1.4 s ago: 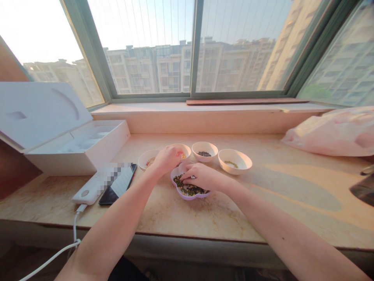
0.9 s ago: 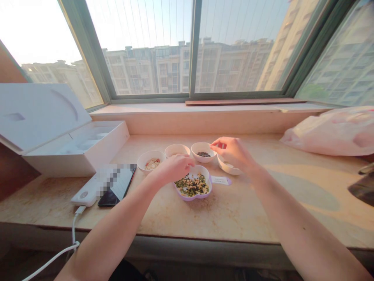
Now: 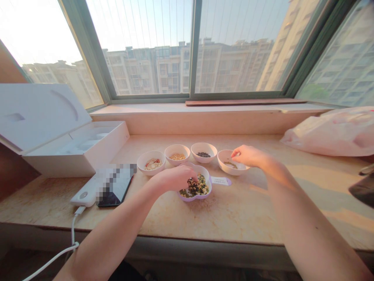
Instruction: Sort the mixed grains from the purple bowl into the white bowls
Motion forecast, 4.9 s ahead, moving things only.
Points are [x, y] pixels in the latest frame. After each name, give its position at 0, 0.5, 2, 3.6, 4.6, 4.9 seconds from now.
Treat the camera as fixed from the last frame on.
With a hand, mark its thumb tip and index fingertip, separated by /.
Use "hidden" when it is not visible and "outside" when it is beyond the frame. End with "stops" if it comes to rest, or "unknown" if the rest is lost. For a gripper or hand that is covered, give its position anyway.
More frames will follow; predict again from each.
pinch of small beans: [232, 158] [230, 154] [203, 150] [204, 153] hidden hidden
left hand: [185, 181]/[190, 190] [185, 178]/[200, 184] [193, 171]/[199, 170] [194, 177]/[193, 185] [176, 153]/[177, 159] [173, 151]/[175, 156]
right hand: [235, 161]/[231, 161] [232, 157]/[230, 157] [206, 152]/[202, 152] [206, 154]/[201, 154] [190, 172]/[189, 172] [184, 193]/[179, 181]

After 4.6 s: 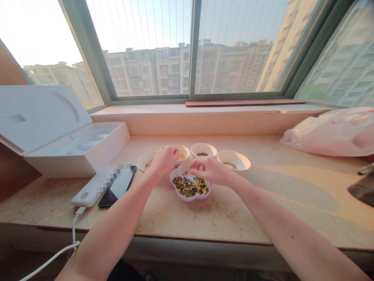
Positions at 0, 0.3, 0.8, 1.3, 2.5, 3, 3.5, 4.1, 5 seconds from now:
pinch of small beans: hidden hidden hidden [181, 180] [225, 157] [214, 153] [211, 154] [207, 155] hidden
left hand: [176, 153]/[177, 160] [173, 152]/[175, 156] [175, 155]/[176, 158] [175, 155]/[177, 160] [201, 193]/[199, 187] [198, 186]/[201, 189] [195, 175]/[199, 181] [188, 158]/[190, 162] [172, 150]/[174, 154]
right hand: [190, 173]/[189, 173] [184, 193]/[179, 182] [184, 185]/[180, 188] [182, 182]/[181, 186] [228, 161]/[231, 165] [215, 152]/[214, 156] [211, 154]/[212, 161] [208, 156]/[208, 161] [186, 189]/[178, 181]

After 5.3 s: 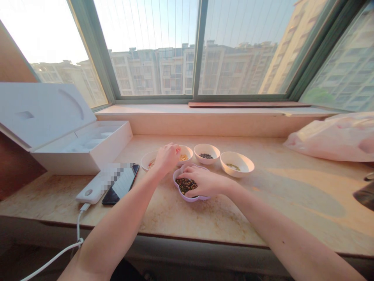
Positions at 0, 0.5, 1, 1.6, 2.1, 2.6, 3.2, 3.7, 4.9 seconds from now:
pinch of small beans: hidden hidden [180, 184] [203, 152] [228, 148] [227, 152] [226, 157] [224, 156] hidden
left hand: [177, 151]/[179, 156] [179, 153]/[180, 157] [179, 152]/[181, 157] [182, 152]/[185, 156] [189, 174]/[194, 181] [188, 175]/[195, 181] [198, 190]/[194, 190] [191, 181]/[199, 187] [193, 159]/[205, 154]
right hand: [185, 197]/[179, 184] [182, 189]/[182, 191] [182, 185]/[178, 187] [203, 152]/[206, 162] [231, 149]/[227, 151] unknown

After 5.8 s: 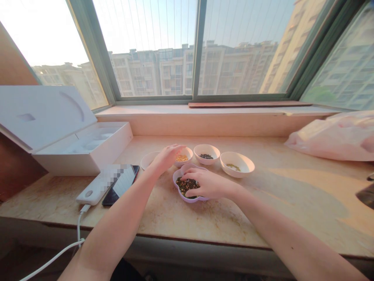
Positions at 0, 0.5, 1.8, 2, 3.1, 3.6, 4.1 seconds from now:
left hand: [176, 154]/[186, 148] [178, 155]/[186, 151] [178, 153]/[186, 150] [184, 153]/[190, 154] [190, 159]/[195, 159] [178, 156]/[181, 161] [182, 157]/[184, 162]
right hand: [187, 195]/[182, 188] [182, 191]/[180, 187] [192, 167]/[187, 168] [194, 164]/[189, 164] [194, 167]/[193, 168] [186, 198]/[182, 185] [188, 187]/[183, 189]

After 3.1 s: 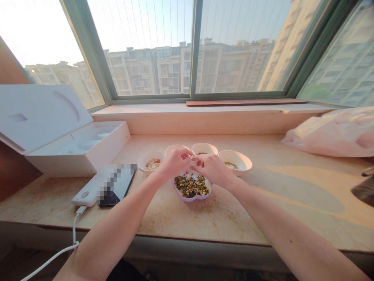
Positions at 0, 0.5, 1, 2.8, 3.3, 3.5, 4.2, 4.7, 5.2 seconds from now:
left hand: [188, 158]/[193, 158] [176, 155]/[179, 160] [180, 156]/[182, 160] [186, 176]/[192, 181] [187, 177]/[192, 184] [186, 177]/[194, 182] [191, 163]/[198, 162] [192, 159]/[200, 153] [188, 167]/[193, 172]
right hand: [192, 166]/[191, 167] [184, 197]/[180, 184] [186, 186]/[181, 188] [208, 154]/[201, 153] [207, 153]/[204, 153] [206, 154]/[202, 154] [196, 165]/[195, 169] [194, 159]/[194, 164] [208, 152]/[203, 151]

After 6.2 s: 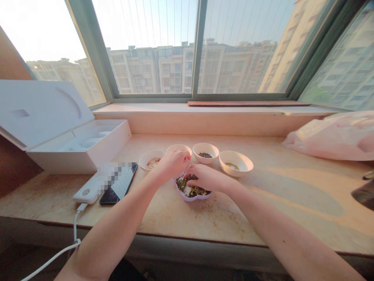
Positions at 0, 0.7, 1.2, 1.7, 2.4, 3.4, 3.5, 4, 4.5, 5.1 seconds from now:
pinch of small beans: hidden hidden hidden [198, 168] [201, 160] [230, 154] [225, 151] [195, 159] [220, 145] [229, 159]
left hand: [186, 160]/[189, 166] [183, 169]/[187, 176] [184, 172]/[191, 178] [187, 174]/[194, 180] [196, 168]/[194, 163] [190, 174]/[195, 176] [194, 172]/[197, 171] [197, 162]/[194, 153] [186, 169]/[192, 173] [186, 176]/[192, 182]
right hand: [187, 184]/[185, 184] [198, 177]/[192, 182] [203, 178]/[199, 179] [200, 172]/[203, 170] [203, 162]/[208, 159] [232, 157]/[230, 157] [227, 152]/[225, 153] [194, 164]/[193, 163] [220, 147]/[221, 152] [231, 162]/[229, 164]

